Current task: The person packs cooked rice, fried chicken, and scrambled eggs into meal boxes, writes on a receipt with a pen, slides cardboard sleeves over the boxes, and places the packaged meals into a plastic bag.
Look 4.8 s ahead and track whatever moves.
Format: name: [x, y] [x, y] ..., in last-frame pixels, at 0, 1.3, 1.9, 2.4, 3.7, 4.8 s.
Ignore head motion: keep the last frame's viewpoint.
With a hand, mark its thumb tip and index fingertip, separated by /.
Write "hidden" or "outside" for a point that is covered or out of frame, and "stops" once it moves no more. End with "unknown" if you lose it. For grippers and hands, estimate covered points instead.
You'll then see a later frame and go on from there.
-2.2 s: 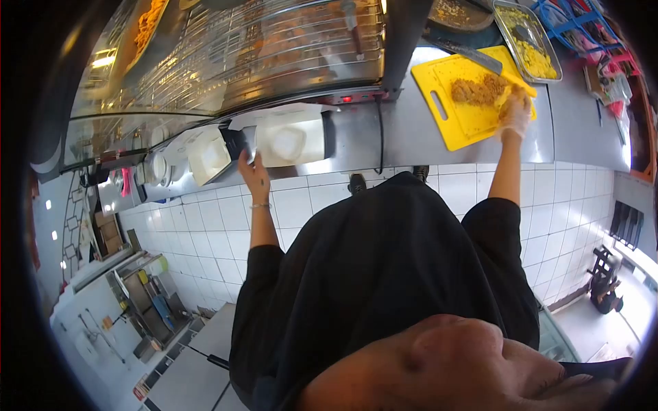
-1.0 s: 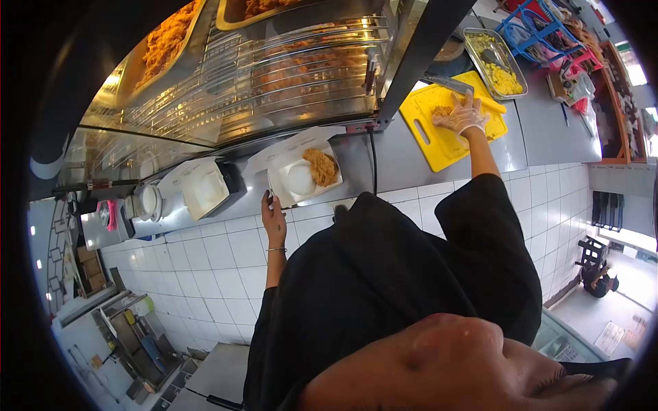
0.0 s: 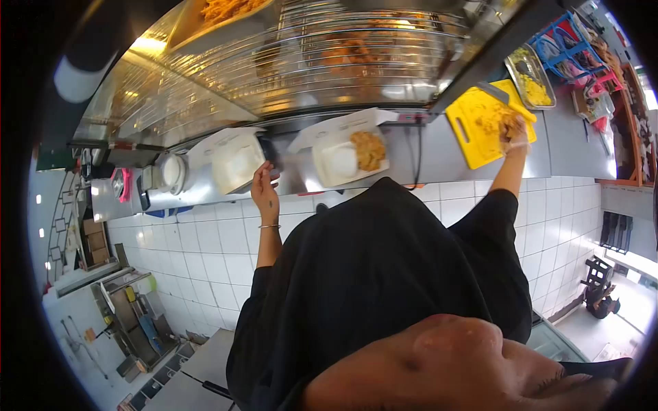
orange cardboard meal box: [350, 156] [350, 156] [358, 157] [347, 157] [567, 227] [577, 158]
orange cardboard meal box: [239, 162] [253, 162] [253, 162] [254, 161] [567, 147] [595, 111]
sliced fried chicken portion: [509, 127] hidden [575, 142] stops
white paper receipt: hidden [65, 114] [187, 219] hidden hidden [598, 126]
left hand: [265, 170]/[268, 162] [83, 138]/[73, 120] [182, 211]/[179, 205] [217, 166]/[218, 161] [567, 131]/[562, 127] [598, 141]/[594, 113]
right hand: [520, 115]/[516, 118] [234, 176]/[225, 159] [374, 134]/[386, 144] [379, 151]/[381, 145] [574, 237]/[568, 232] [590, 163]/[587, 158]

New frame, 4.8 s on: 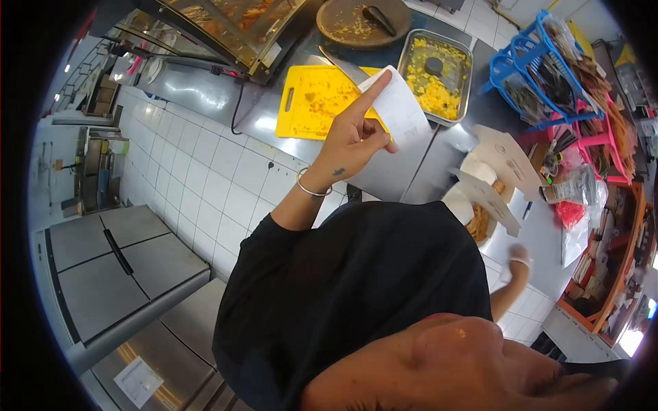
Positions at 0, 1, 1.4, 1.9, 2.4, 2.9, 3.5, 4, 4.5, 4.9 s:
white paper receipt: [399, 108] [337, 47] [367, 84] [363, 62] [361, 60] [365, 64] [371, 71] [380, 76] [377, 88] [383, 76]
small metal scoop: [434, 66] [429, 63] [435, 85] [426, 95] [430, 106] [437, 106] [461, 110] [483, 164] [474, 138] [451, 97]
left hand: [388, 136]/[389, 80] [338, 57]/[345, 42] [366, 86]/[374, 73] [356, 74]/[362, 49] [354, 74]/[360, 47] [359, 77]/[365, 51] [363, 81]/[371, 57] [371, 84]/[380, 62] [370, 92]/[383, 76] [400, 101]/[397, 81]
right hand: [511, 246]/[511, 238] [436, 75]/[434, 57] [443, 90]/[437, 82] [423, 120]/[430, 90] [419, 124]/[436, 102] [428, 119]/[441, 103] [459, 107]/[467, 118] [486, 180]/[490, 176] [478, 142]/[480, 146] [455, 106]/[463, 100]

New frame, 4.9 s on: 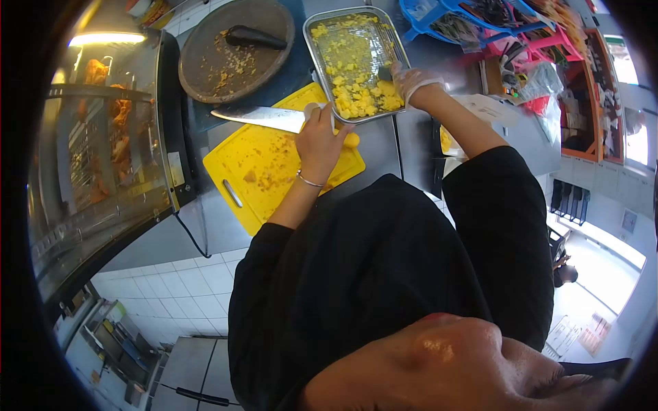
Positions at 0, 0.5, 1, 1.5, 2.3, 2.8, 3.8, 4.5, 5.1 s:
white paper receipt: [314, 111] [322, 109] [329, 133] [339, 164] [384, 177] [331, 185] [258, 131] [169, 130] [311, 90]
small metal scoop: [387, 73] [387, 100] [396, 86] [461, 168] [431, 171] [377, 88] stops
left hand: [352, 127]/[331, 105] [352, 123]/[337, 104] [345, 123]/[330, 102] [349, 170]/[341, 149] [381, 198]/[361, 156] [339, 217]/[295, 164] [316, 154]/[258, 140] [212, 158]/[174, 125] [341, 128]/[289, 89]
right hand: [403, 86]/[405, 74] [391, 128]/[395, 93] [395, 104]/[401, 90] [465, 186]/[476, 175] [447, 194]/[444, 176] [395, 89]/[408, 62] [299, 181]/[285, 155] [473, 40]/[467, 30] [458, 38]/[457, 33]

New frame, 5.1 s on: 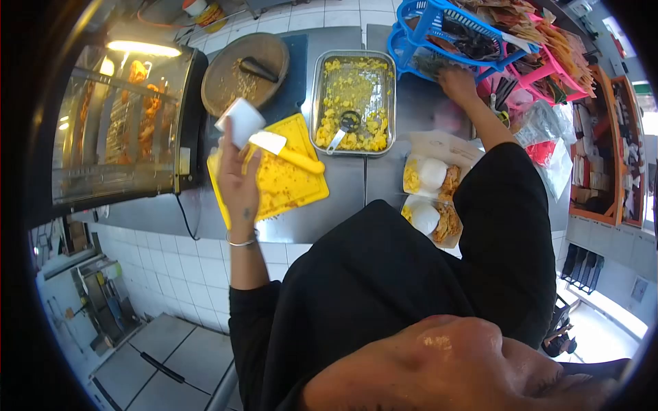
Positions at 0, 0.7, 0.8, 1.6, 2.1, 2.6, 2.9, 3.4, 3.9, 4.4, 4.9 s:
white paper receipt: [241, 121] [341, 194] [351, 201] [406, 283] [419, 258] [412, 258] [407, 275] [398, 288] [451, 276] [499, 199] [500, 185]
blue pen: hidden [495, 164] [495, 164] [495, 164] [495, 164] [495, 164] [495, 164] [495, 164] [503, 172] [511, 179] [522, 181]
green sauce packet: hidden [450, 80] [452, 123] [440, 169] [440, 169] [440, 169] [440, 169] [440, 169] hidden hidden hidden
brown sauce packet: hidden hidden hidden hidden outside outside [455, 129] [457, 165] [448, 175] stops
left hand: [257, 150]/[229, 120] [350, 220]/[315, 180] [359, 231]/[321, 189] [419, 311]/[382, 296] [437, 276]/[398, 270] [431, 275]/[392, 273] [426, 288]/[386, 291] [413, 306]/[378, 302] [453, 290]/[450, 269] [504, 209]/[504, 186] [508, 201]/[500, 174]
right hand: [441, 77]/[442, 72] [458, 98]/[458, 93] [460, 139]/[461, 133] [474, 250]/[462, 239] outside outside [500, 139]/[496, 126] [461, 190]/[478, 177] [484, 207]/[489, 194] [510, 181]/[509, 178] [511, 186]/[510, 185]

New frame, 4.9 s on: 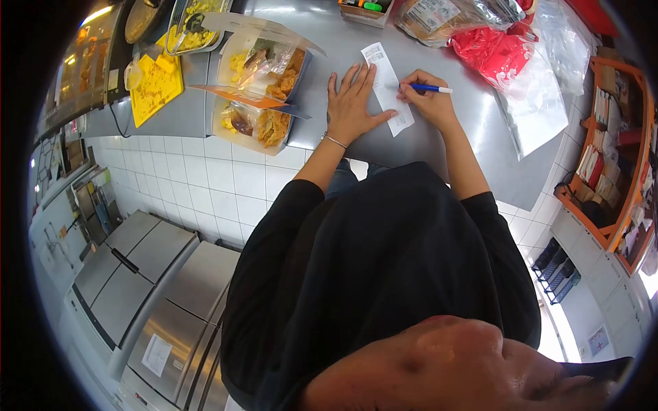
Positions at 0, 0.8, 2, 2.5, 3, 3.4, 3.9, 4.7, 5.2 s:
orange cardboard meal box: [253, 121] [253, 121] [255, 125] [271, 121] [271, 121] [281, 129] [275, 121] [289, 121] [289, 119]
blue pen: [428, 88] [392, 84] [402, 96] stops
clear zip pouch with label: [447, 15] [447, 15] [447, 15] [447, 15] [447, 15] [447, 15] [447, 15] [463, 2] [449, 3]
left hand: [395, 114]/[374, 66] [341, 139]/[350, 110] [214, 114]/[224, 115] [234, 118]/[247, 124] [233, 118]/[246, 126] [264, 159]/[256, 117] [256, 148]/[269, 133] [271, 149]/[277, 149] [276, 150]/[283, 147]
right hand: [401, 89]/[402, 89] [407, 104]/[384, 77] [271, 119]/[297, 107] [276, 115]/[300, 107] [281, 117]/[311, 105] [284, 162]/[282, 121] [290, 156]/[266, 140] [419, 1]/[419, 0] [466, 17]/[484, 15]

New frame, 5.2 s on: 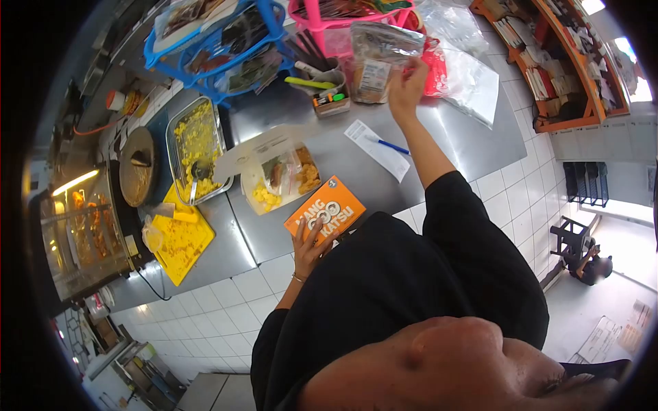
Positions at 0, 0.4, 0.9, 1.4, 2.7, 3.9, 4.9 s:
orange cardboard meal box: [325, 214] [336, 208] [343, 201] [335, 204] [344, 215] stops
left hand: [330, 241]/[337, 233] [336, 239]/[344, 227] [346, 235]/[350, 221] [347, 233]/[350, 219] [271, 170]/[273, 152] [255, 196]/[265, 195] [287, 212]/[281, 184]
right hand: [397, 67]/[405, 57] [432, 38]/[431, 40] [438, 43]/[434, 49] [434, 91]/[429, 90] [332, 238]/[320, 222] [290, 168]/[302, 147] [313, 192]/[284, 184]

